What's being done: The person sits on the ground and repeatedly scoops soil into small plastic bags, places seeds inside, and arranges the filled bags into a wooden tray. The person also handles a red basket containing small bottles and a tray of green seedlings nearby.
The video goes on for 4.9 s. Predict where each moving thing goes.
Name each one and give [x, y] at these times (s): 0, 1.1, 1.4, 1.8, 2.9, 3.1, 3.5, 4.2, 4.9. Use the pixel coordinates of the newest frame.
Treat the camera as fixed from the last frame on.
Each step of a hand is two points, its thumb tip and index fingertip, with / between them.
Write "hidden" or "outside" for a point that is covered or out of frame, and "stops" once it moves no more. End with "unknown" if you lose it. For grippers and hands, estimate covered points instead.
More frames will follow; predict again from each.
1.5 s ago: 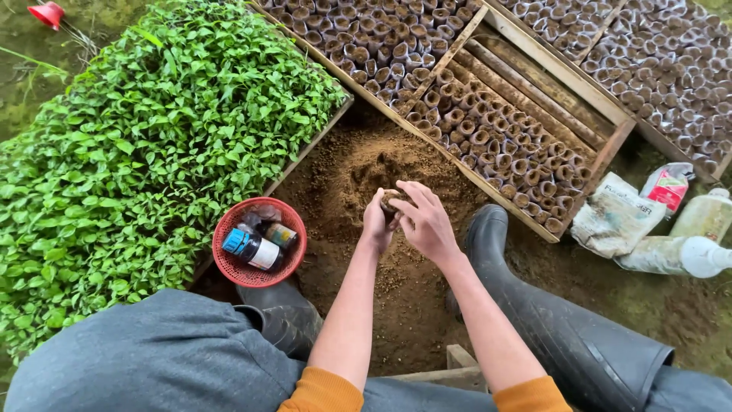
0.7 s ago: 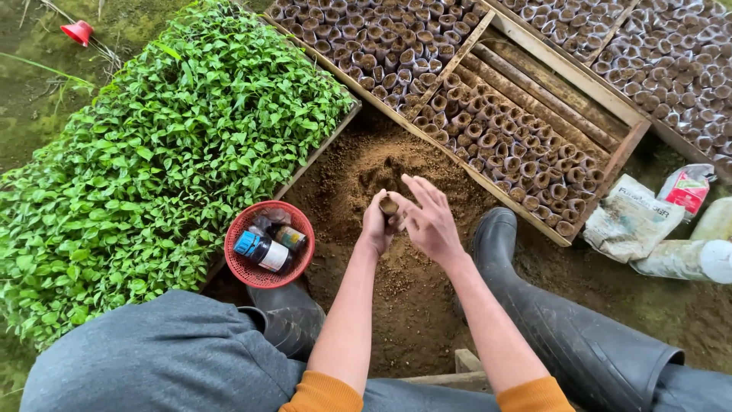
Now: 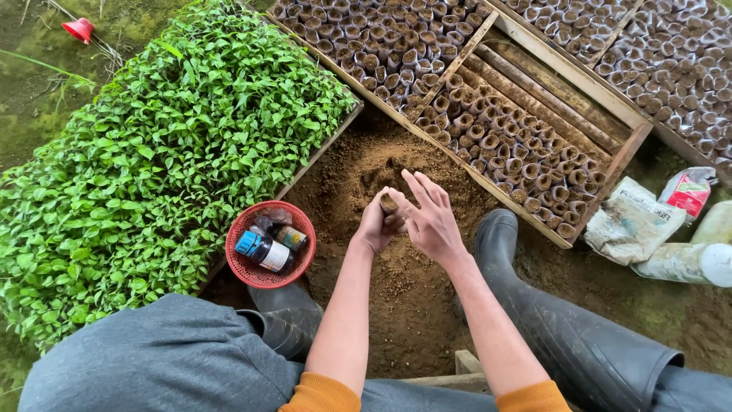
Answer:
small soil-filled plastic bag: [389, 205] [385, 206] [361, 212] [354, 218] [385, 207] stops
left hand: [384, 186]/[395, 204] [378, 188]/[393, 202] [356, 195]/[368, 201] [347, 203]/[359, 207] [380, 190]/[392, 198] [377, 191]/[391, 199] [377, 187]/[387, 206] [380, 194]/[397, 202] [379, 191]/[396, 196]
right hand: [411, 206]/[387, 189] [402, 216]/[378, 202] [405, 215]/[406, 197] [394, 218]/[385, 214] [397, 216]/[380, 194] [398, 217]/[377, 200] [406, 218]/[388, 196] [395, 218]/[386, 197] [397, 221]/[371, 202]

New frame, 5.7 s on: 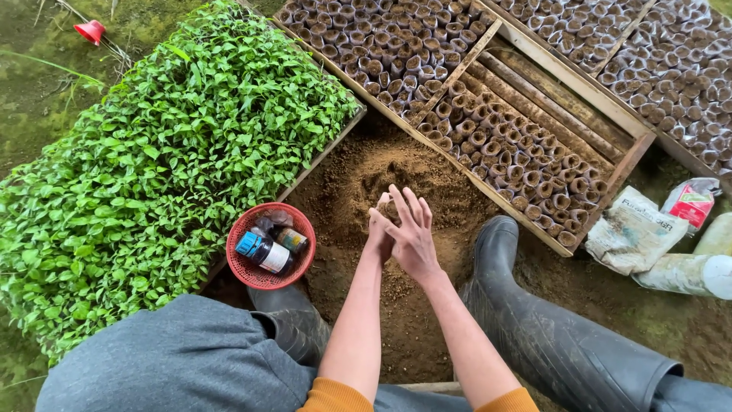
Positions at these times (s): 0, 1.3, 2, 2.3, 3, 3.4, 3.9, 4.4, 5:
small soil-filled plastic bag: [389, 213] [392, 213] [392, 215] [390, 215] [394, 218] [398, 220] [429, 209] [470, 145] [483, 75]
left hand: [386, 194]/[402, 198] [358, 190]/[402, 197] [354, 192]/[401, 198] [353, 190]/[400, 195] [358, 200]/[406, 206] [358, 199]/[406, 198] [404, 248]/[356, 239] [420, 228]/[376, 238] [415, 228]/[395, 248]
right hand: [395, 221]/[372, 207] [408, 211]/[391, 200] [404, 208]/[392, 206] [403, 211]/[389, 205] [393, 227]/[388, 204] [396, 229]/[396, 211] [422, 217]/[424, 205] [458, 148]/[463, 136] [479, 79]/[482, 65]

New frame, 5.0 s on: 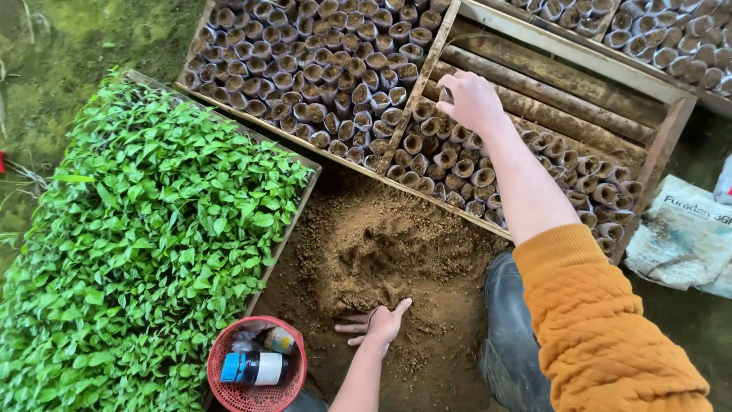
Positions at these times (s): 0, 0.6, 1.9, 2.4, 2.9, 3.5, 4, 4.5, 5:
small clear plastic bag: hidden hidden hidden hidden hidden hidden hidden [279, 378] [349, 359]
left hand: [408, 298]/[392, 319] [410, 296]/[394, 319] [374, 337]/[348, 328] [318, 355]/[344, 333] [302, 368]/[329, 336] outside outside [267, 373]/[268, 346] [346, 359]/[332, 327]
right hand: [443, 103]/[443, 83] [459, 104]/[443, 102] [381, 338]/[394, 314] [345, 384]/[336, 360] [351, 351]/[338, 346] [244, 363]/[232, 359] [206, 399]/[210, 395] [291, 386]/[277, 382] [369, 374]/[366, 346]

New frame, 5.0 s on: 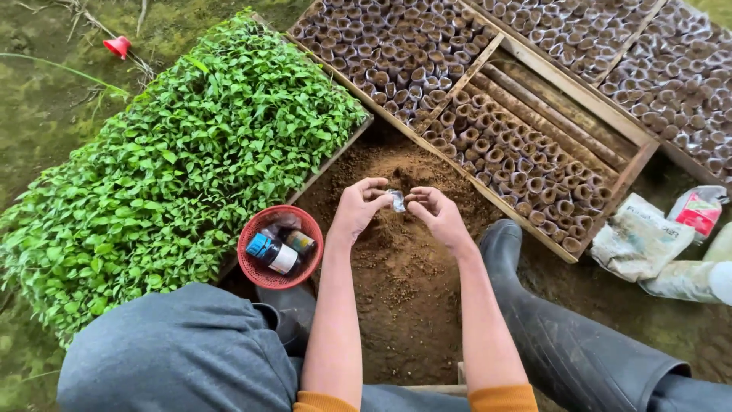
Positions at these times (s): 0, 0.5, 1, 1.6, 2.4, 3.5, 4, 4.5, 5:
left hand: [394, 199]/[386, 182] [384, 192]/[386, 184] [391, 193]/[391, 196] [388, 188]/[390, 193] [391, 190]/[377, 177] [386, 187]/[372, 167] [397, 190]/[391, 166] [398, 189]/[387, 168] [396, 183]/[388, 171]
right hand: [410, 207]/[410, 192] [399, 199]/[400, 194] [406, 190]/[407, 190] [410, 186]/[409, 185] [408, 188]/[407, 188] [403, 194]/[405, 193] [409, 193]/[405, 189] [406, 194]/[402, 187] [412, 185]/[407, 185]

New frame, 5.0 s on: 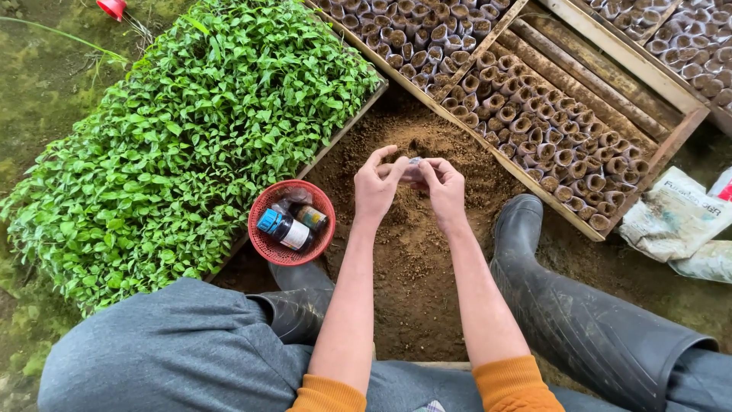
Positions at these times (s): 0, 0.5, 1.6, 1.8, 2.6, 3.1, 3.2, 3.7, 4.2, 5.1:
small clear plastic bag: [413, 171] [415, 172] hidden hidden hidden hidden hidden [377, 206] [393, 201] [390, 202]
left hand: [406, 161]/[397, 148] [413, 163]/[404, 145] [411, 229]/[401, 216] [409, 231]/[399, 219] [410, 227]/[397, 219] [404, 228]/[393, 218] [410, 220]/[399, 204] [399, 234]/[387, 223] [410, 227]/[399, 217] [407, 227]/[398, 218]
right hand: [423, 163]/[417, 162] [420, 164]/[419, 155] [415, 200]/[415, 179] [421, 205]/[424, 205] [428, 174]/[425, 167] [409, 175]/[404, 168] [405, 186]/[396, 176] [400, 198]/[395, 179] [427, 204]/[428, 193] [422, 186]/[421, 181]

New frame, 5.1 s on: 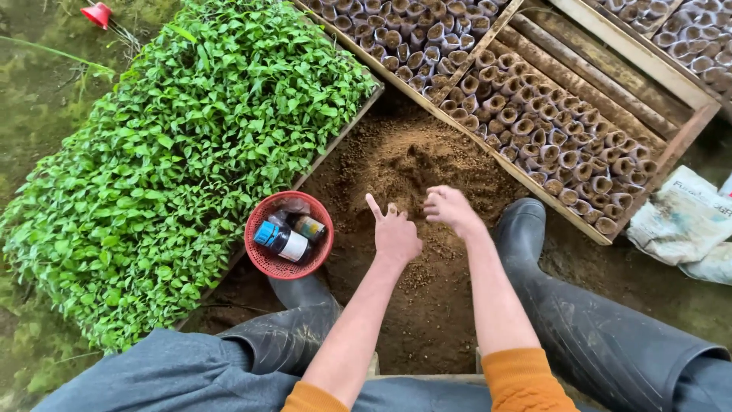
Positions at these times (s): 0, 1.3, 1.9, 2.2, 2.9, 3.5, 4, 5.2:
right hand: [430, 193]/[429, 188] [438, 174]/[426, 178] [412, 184]/[417, 181] [431, 166]/[420, 167] [418, 177]/[408, 175] [420, 190]/[421, 185] [412, 181]/[397, 188] [435, 182]/[413, 192]

